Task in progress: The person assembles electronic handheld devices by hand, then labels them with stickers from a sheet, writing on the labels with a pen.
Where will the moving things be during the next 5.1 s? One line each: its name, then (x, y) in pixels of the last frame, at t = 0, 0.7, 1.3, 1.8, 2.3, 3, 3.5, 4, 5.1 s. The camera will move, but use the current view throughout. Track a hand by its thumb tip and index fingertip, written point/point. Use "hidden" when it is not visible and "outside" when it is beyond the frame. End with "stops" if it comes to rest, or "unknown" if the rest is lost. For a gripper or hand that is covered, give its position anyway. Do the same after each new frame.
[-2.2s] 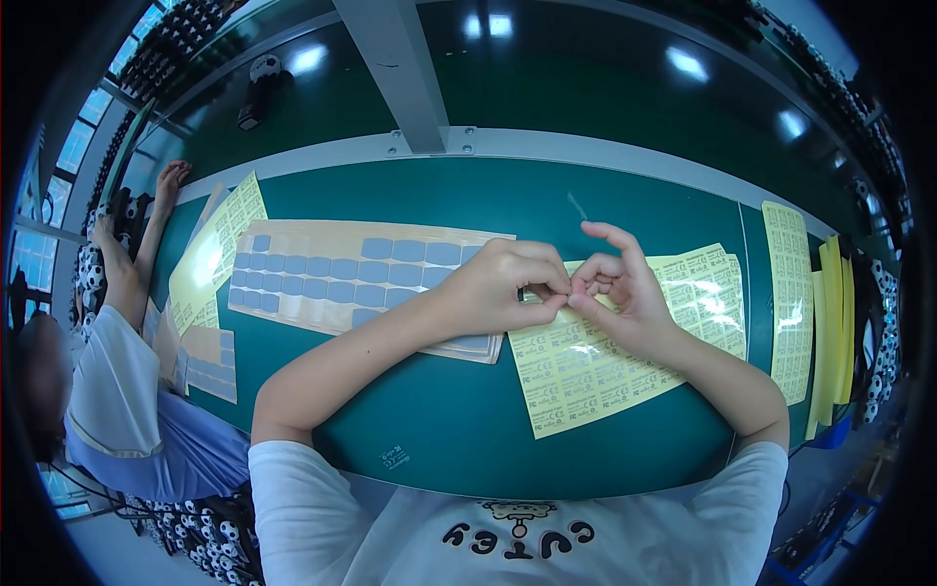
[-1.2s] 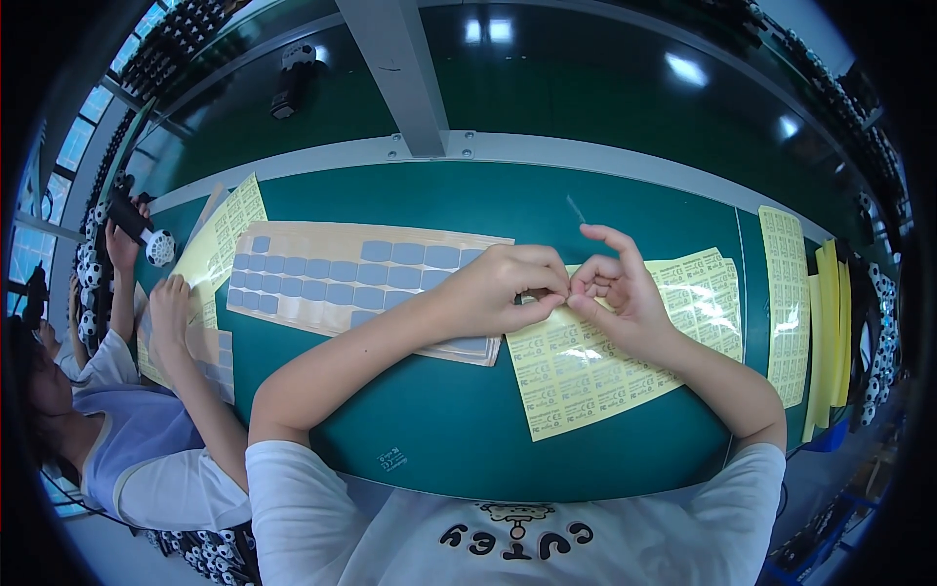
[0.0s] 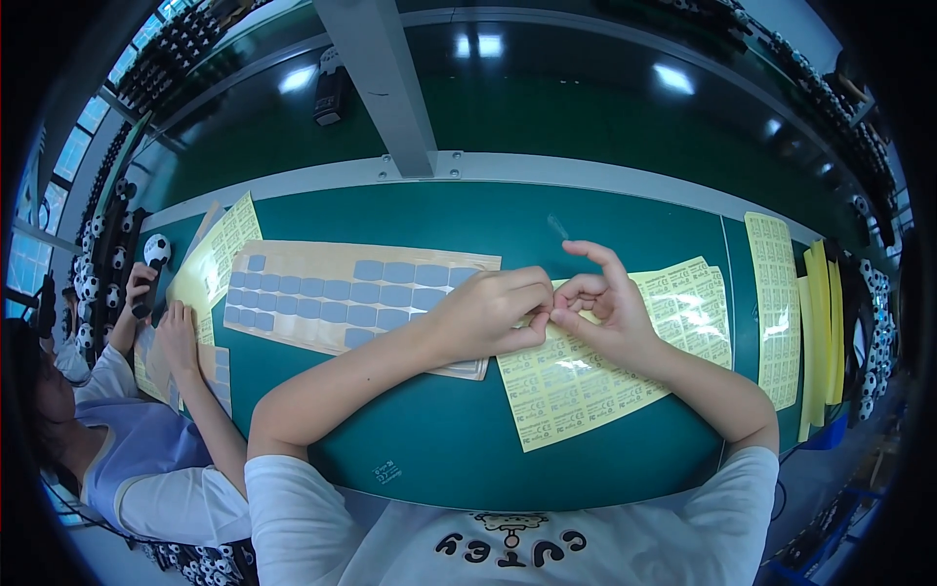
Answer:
small transparent label sticker: (558, 227) (559, 224) (557, 224) (552, 231) (550, 229) (554, 226) (553, 228) (552, 230) (585, 211)

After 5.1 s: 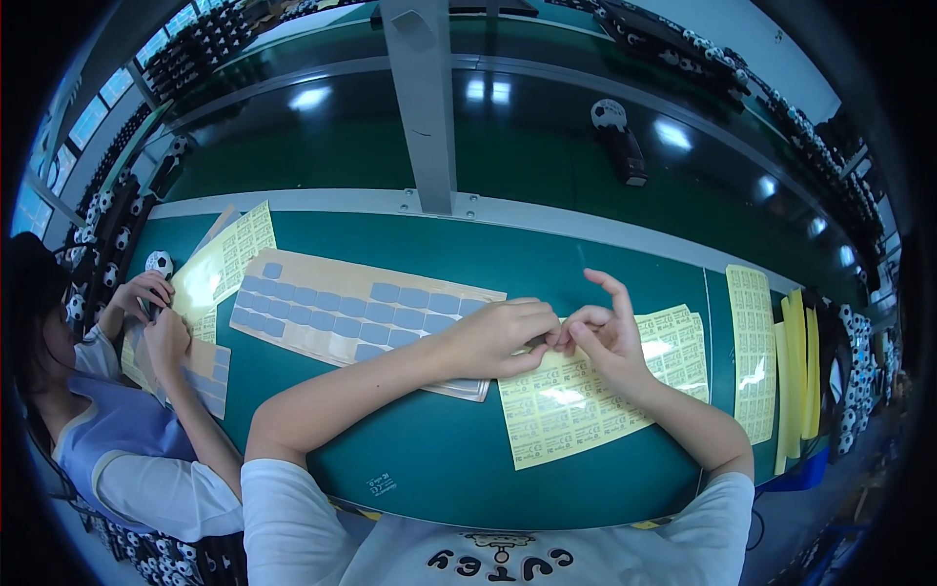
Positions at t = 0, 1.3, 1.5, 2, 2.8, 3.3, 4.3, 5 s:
black handheld fan with soccer-ball head: (619, 141) (554, 279) (548, 273) (538, 270) (535, 268) (533, 267) (525, 262) (547, 253)
small transparent label sticker: (581, 256) (623, 253) (636, 257) (621, 273) (598, 256) (566, 296) (608, 253) (573, 289)
left hand: (536, 349)/(541, 346) (551, 297)/(557, 264) (549, 298)/(555, 262) (545, 285)/(539, 255) unknown
right hand: (570, 333)/(582, 273) (561, 348)/(617, 270) (569, 346)/(626, 278) (566, 344)/(607, 291) (572, 330)/(590, 277) (564, 336)/(573, 305) (561, 332)/(606, 270) (570, 325)/(571, 300)

